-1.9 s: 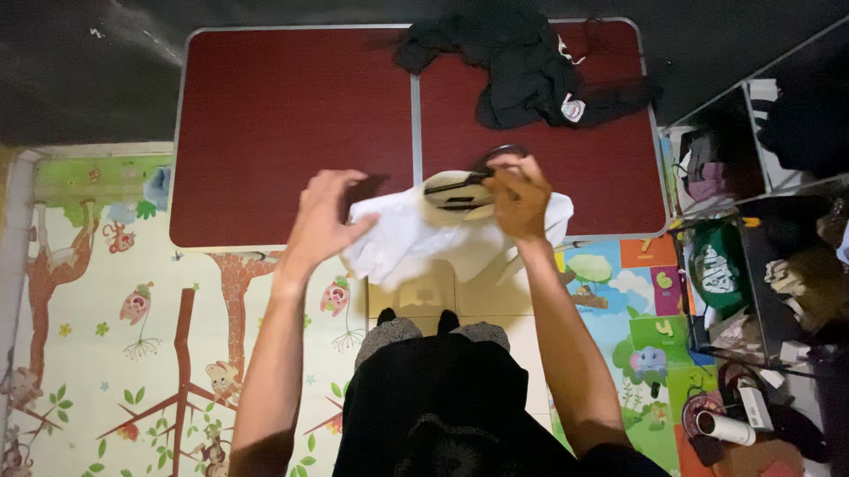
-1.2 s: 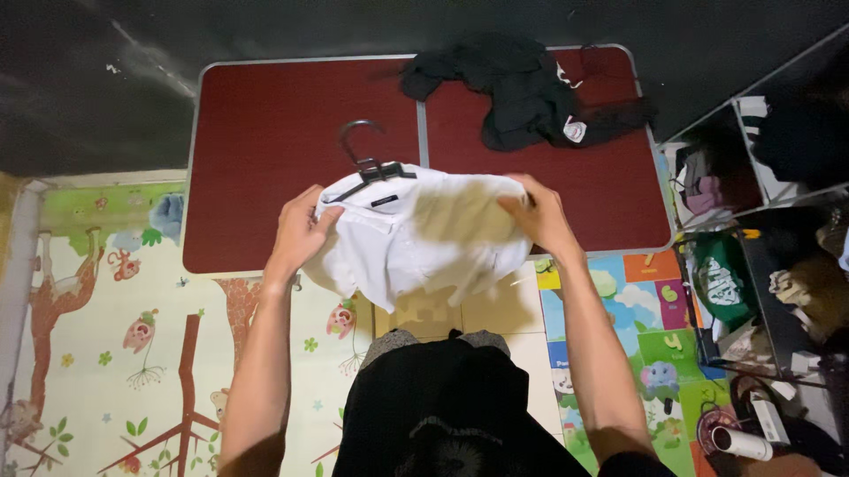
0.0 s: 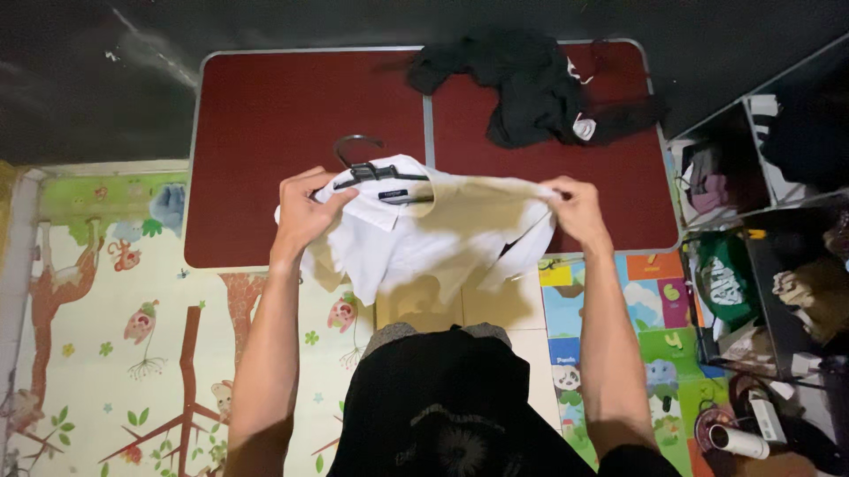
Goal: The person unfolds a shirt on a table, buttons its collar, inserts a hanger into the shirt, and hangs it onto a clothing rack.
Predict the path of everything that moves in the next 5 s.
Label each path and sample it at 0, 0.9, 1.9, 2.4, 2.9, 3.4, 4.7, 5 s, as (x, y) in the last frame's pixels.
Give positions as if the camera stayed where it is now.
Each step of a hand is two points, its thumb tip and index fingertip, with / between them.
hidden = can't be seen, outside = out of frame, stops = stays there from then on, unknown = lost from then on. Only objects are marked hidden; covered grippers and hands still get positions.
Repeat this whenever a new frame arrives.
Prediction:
white collared shirt: (422, 232) (417, 240) (416, 238) (420, 243) (423, 249) (436, 230) (454, 226) (457, 234)
black plastic hanger: (371, 174) (413, 186) (371, 168) (415, 175) (430, 183) (492, 164) (532, 166) (494, 180)
left hand: (353, 194)/(349, 177) (394, 203)/(385, 186) (376, 176)/(371, 164) (412, 186)/(409, 171) (423, 198)/(423, 175) (339, 204)/(337, 191) (303, 236)/(300, 232) (377, 231)/(369, 196)
right hand: (536, 199)/(535, 191) (483, 196)/(482, 188) (513, 214)/(515, 202) (468, 200)/(469, 168) (457, 198)/(468, 184) (522, 174)/(523, 162) (552, 176)/(543, 179) (511, 186)/(507, 187)

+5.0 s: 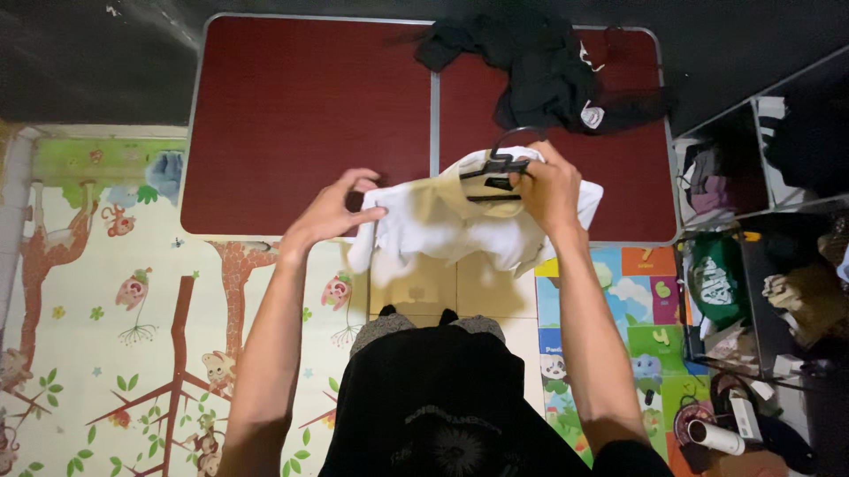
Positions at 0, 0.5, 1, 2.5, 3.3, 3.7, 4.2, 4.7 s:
white collared shirt: (464, 220) (466, 221) (462, 222) (457, 204) (443, 223) (457, 224) (520, 220) (621, 225)
black plastic hanger: (505, 166) (500, 167) (493, 161) (481, 127) (450, 147) (467, 158) (543, 151) (661, 161)
left hand: (383, 214)/(375, 177) (388, 207)/(382, 184) (418, 189)/(411, 180) (365, 208)/(353, 194) (375, 192)/(362, 196) (387, 197)/(380, 195) (458, 175)/(452, 179) (584, 177)/(569, 175)
right hand: (523, 172)/(519, 173) (527, 170)/(523, 160) (522, 168)/(516, 151) (558, 162)/(556, 157) (529, 184)/(527, 175) (539, 197)/(538, 198) (610, 202)/(609, 197) (720, 220)/(726, 215)

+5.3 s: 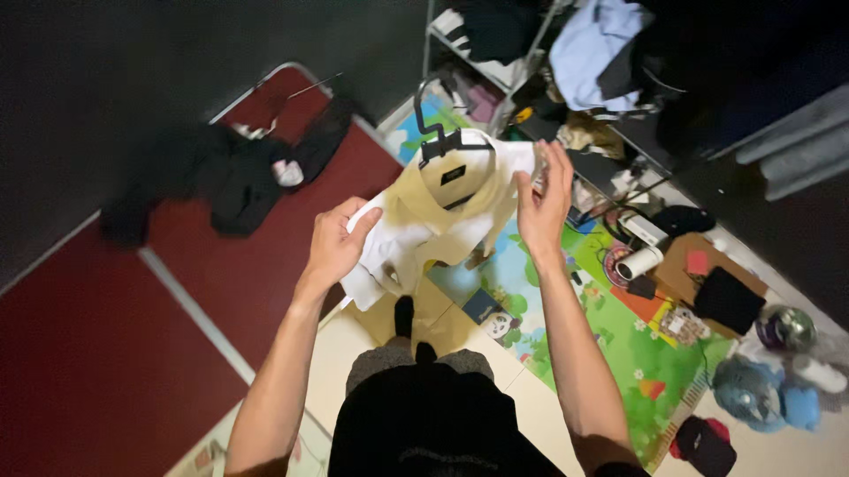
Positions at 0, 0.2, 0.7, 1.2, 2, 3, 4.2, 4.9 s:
white collared shirt: (435, 223) (454, 196) (520, 113) outside outside outside outside outside
black plastic hanger: (442, 144) (465, 116) (543, 20) outside hidden hidden hidden hidden
left hand: (379, 213)/(377, 216) (406, 191)/(402, 194) (484, 135)/(497, 135) outside outside unknown
right hand: (520, 176)/(539, 148) (512, 197)/(516, 190) (498, 147)/(507, 125) outside outside unknown

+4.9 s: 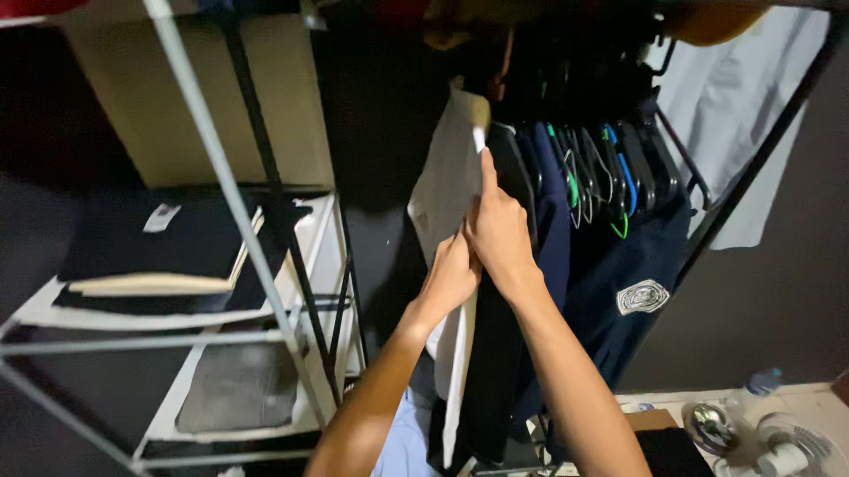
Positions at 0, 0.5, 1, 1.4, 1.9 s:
white collared shirt: (448, 245) (458, 232) (439, 370) (439, 370) hidden
left hand: (479, 248)/(479, 213) (435, 325)/(442, 297) outside outside outside
right hand: (477, 208)/(492, 150) (453, 296)/(479, 247) outside/(378, 454) outside outside

